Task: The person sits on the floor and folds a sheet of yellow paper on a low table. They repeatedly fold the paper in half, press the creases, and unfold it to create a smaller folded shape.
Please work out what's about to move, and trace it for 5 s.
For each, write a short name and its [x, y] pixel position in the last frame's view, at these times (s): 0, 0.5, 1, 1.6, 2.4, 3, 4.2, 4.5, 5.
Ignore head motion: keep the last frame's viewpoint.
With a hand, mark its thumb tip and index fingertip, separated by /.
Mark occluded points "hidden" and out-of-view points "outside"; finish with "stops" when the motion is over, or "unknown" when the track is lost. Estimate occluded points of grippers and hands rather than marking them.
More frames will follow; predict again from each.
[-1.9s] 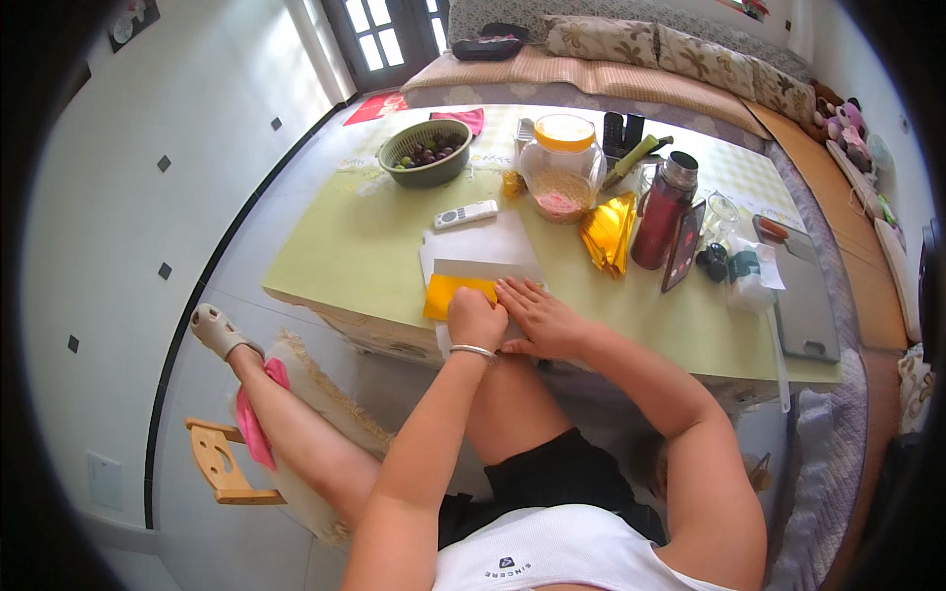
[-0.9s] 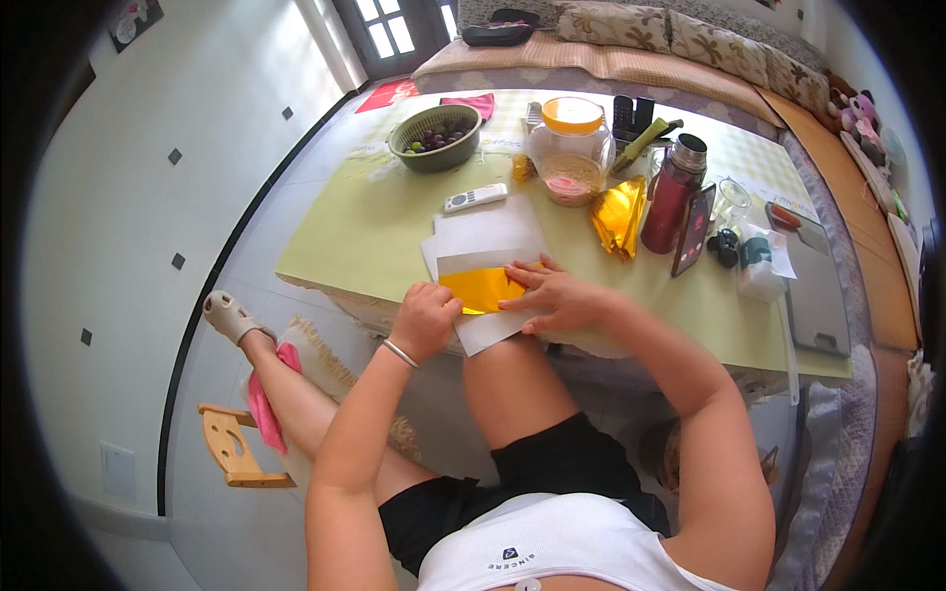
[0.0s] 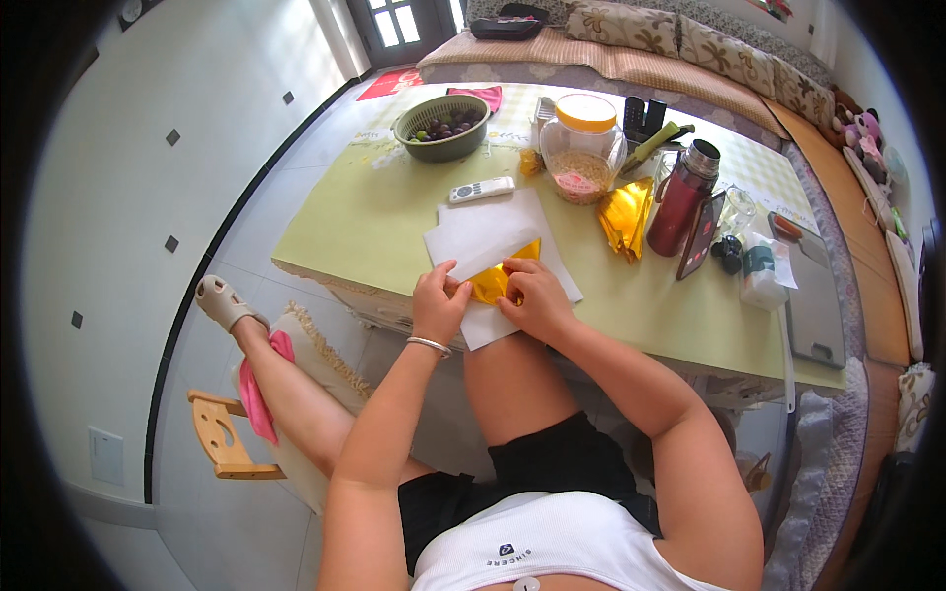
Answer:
gold foil paper sheet: [494, 272] [492, 273] [491, 273] [504, 276] [515, 275] [509, 282] [501, 282] [507, 281] [505, 306]
left hand: [464, 287]/[452, 262] [463, 290]/[448, 265] [467, 294]/[465, 273] [490, 290]/[480, 288] [496, 292]/[508, 265] [489, 287]/[485, 271] [530, 343]/[506, 284] [522, 350]/[514, 294] [463, 321]/[466, 299]
right hand: [504, 299]/[514, 297] [502, 297]/[488, 277] [501, 296]/[490, 277] [530, 264]/[524, 256] [534, 263]/[526, 256] [526, 263]/[506, 258] [526, 291]/[515, 252] [530, 300]/[516, 250] [542, 316]/[527, 277]

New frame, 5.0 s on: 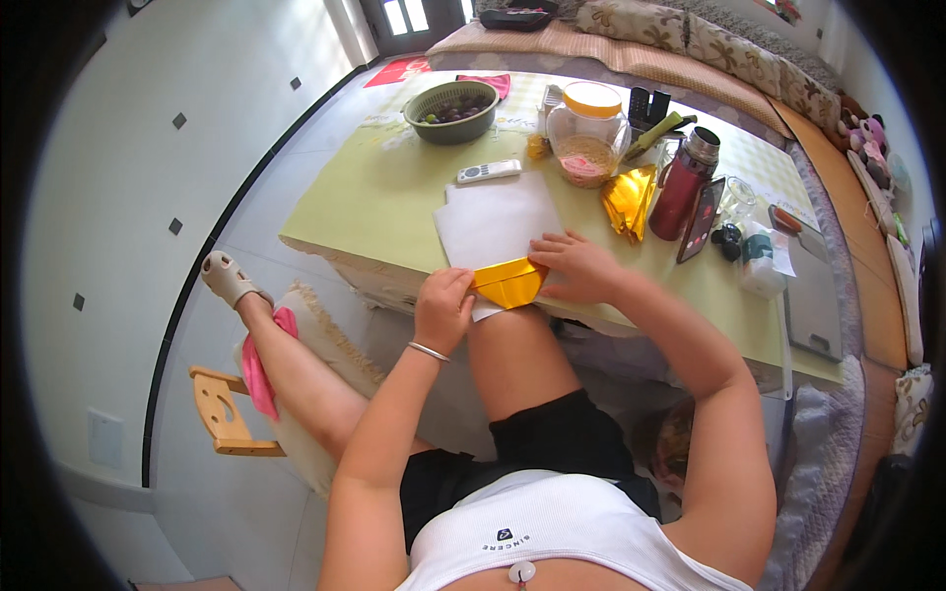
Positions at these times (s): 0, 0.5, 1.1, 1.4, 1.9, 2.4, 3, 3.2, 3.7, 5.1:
gold foil paper sheet: [510, 282] [479, 270] [404, 356] [402, 378] [405, 385] [405, 383] [405, 386] [408, 389] [408, 390] [428, 365]
left hand: [468, 296]/[472, 274] [435, 296]/[430, 290] [367, 380]/[365, 380] [379, 399]/[376, 392] [385, 405]/[382, 398] [385, 404]/[385, 395] [384, 406]/[385, 399] [386, 407]/[388, 399] [381, 405]/[387, 401] [403, 387]/[401, 383]
right hand: [546, 294]/[532, 255] [533, 271]/[530, 259] [455, 341]/[450, 338] [450, 361]/[440, 349] [450, 371]/[438, 363] [449, 367]/[438, 359] [445, 369]/[444, 367] [446, 370]/[446, 370] [448, 372]/[447, 372] [467, 341]/[466, 342]

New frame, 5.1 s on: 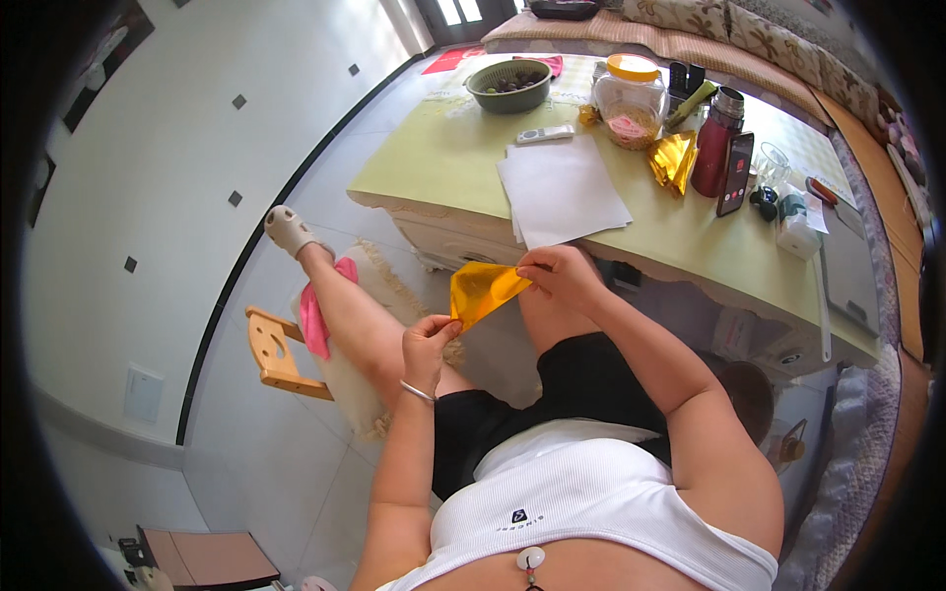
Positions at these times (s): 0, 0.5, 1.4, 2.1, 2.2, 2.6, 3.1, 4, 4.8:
gold foil paper sheet: [483, 291] [579, 190] [668, 153] stops
stack of white-backed paper sheets: [562, 191] [562, 191] [562, 191] [562, 191] [562, 191] [562, 191] [562, 191] [557, 183] [555, 148]
left hand: [457, 323]/[455, 319] [546, 229]/[544, 229] [653, 172]/[647, 176] [408, 317]/[394, 304] [411, 321]/[393, 306] [456, 354]/[440, 342] [456, 356]/[442, 346] [530, 250]/[533, 204] [513, 222]/[507, 229]
right hand: [521, 271]/[520, 274] [651, 182]/[635, 188] [666, 211]/[679, 221] [757, 189]/[748, 192] [776, 190]/[766, 190] [759, 185]/[740, 192] [708, 201]/[705, 190] [590, 245]/[584, 227] [592, 194]/[605, 203]

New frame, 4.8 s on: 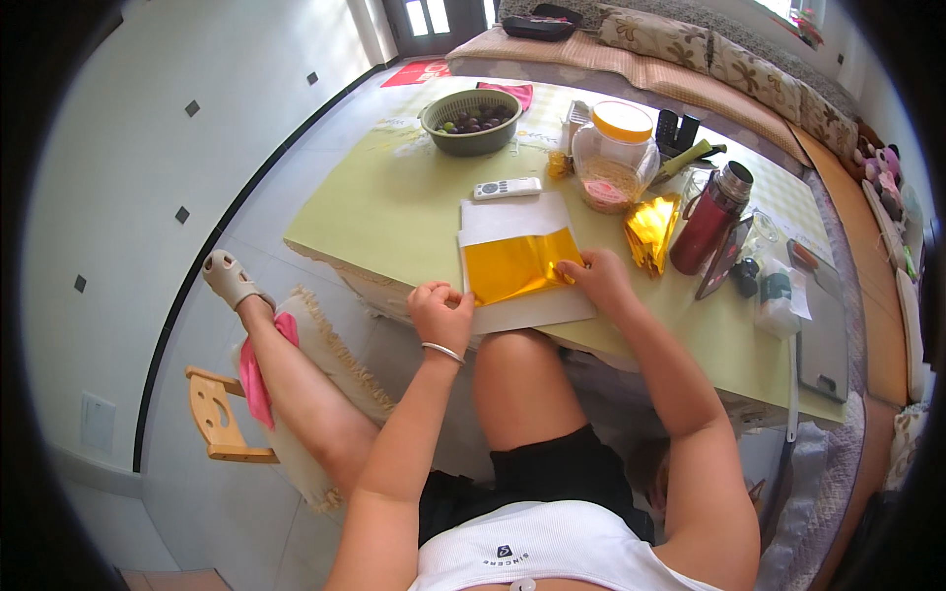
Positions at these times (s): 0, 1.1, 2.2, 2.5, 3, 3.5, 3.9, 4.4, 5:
left hand: [467, 295]/[459, 304] [473, 295]/[467, 305] [520, 334]/[537, 288] [521, 338]/[532, 288] [477, 297]/[469, 260] [475, 280]/[466, 262] [470, 270]/[462, 253] [466, 256]/[468, 254] [465, 265]/[467, 267]
right hand: [559, 266]/[573, 273] [566, 261]/[581, 270] [566, 266]/[580, 240] [530, 332]/[538, 274] [549, 324]/[567, 271] [564, 277]/[569, 252] [566, 264]/[582, 238] [570, 258]/[579, 238] [574, 248]/[572, 253]

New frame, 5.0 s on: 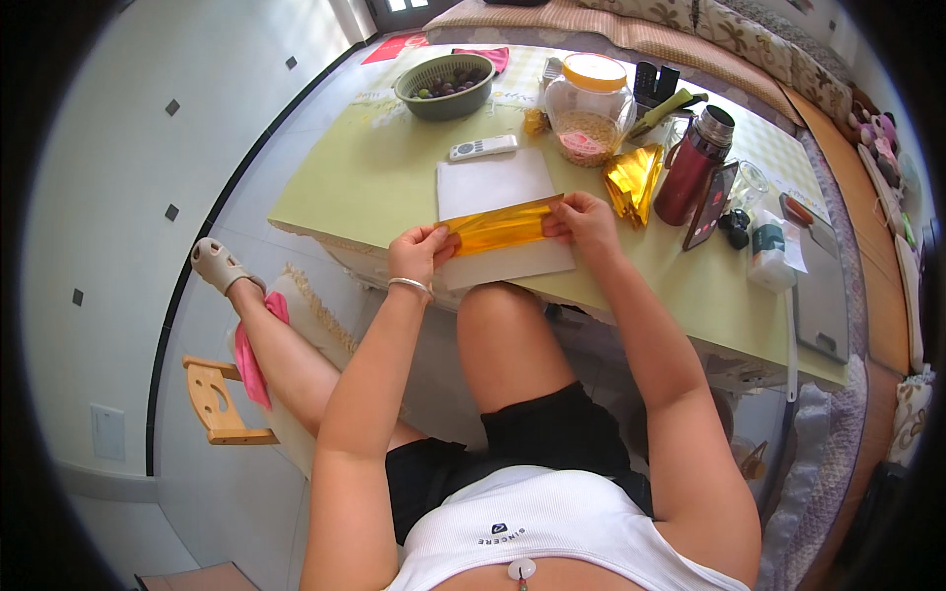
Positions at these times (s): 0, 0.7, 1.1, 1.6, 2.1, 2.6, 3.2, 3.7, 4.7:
gold foil paper sheet: [501, 228] [499, 232] [503, 240] [501, 247] [503, 249] [508, 248] [503, 247] [496, 245] [503, 247]
left hand: [443, 227]/[445, 228] [447, 230]/[447, 235] [447, 242]/[437, 248] [448, 246]/[436, 251] [450, 251]/[439, 256] [478, 252]/[507, 234] [480, 258]/[505, 242] [446, 256]/[450, 226] [509, 293]/[487, 243]
right hand: [552, 202]/[551, 208] [553, 209]/[555, 219] [553, 227]/[561, 232] [556, 245]/[564, 244] [557, 246]/[564, 245] [559, 246]/[566, 244] [497, 295]/[511, 232] [492, 291]/[505, 234] [521, 284]/[542, 230]

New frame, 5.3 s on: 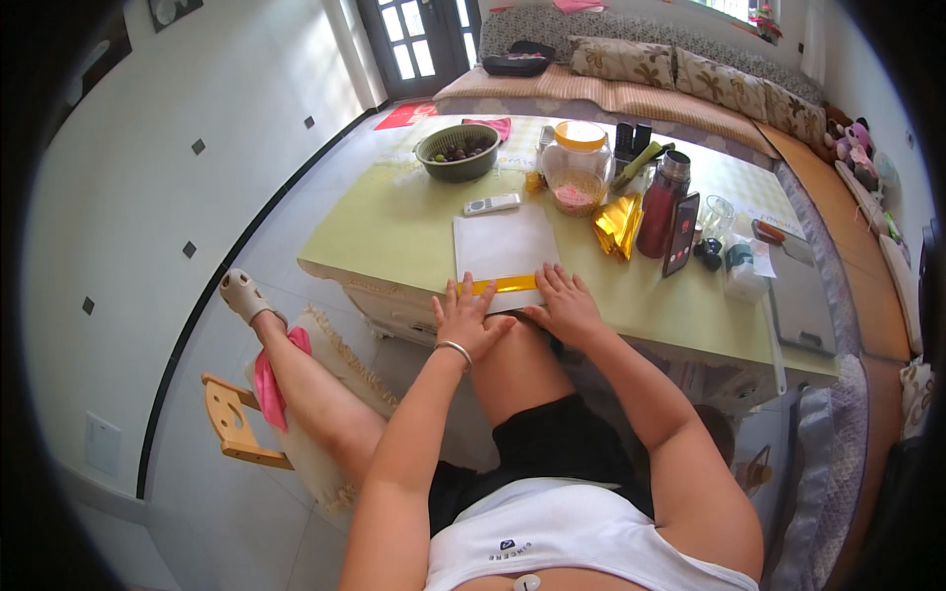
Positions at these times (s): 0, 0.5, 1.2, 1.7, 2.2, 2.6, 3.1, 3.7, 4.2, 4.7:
left hand: [512, 322]/[490, 282] [481, 327]/[444, 297] [479, 451]/[466, 434] [480, 444]/[465, 427] [476, 445]/[461, 426] unknown

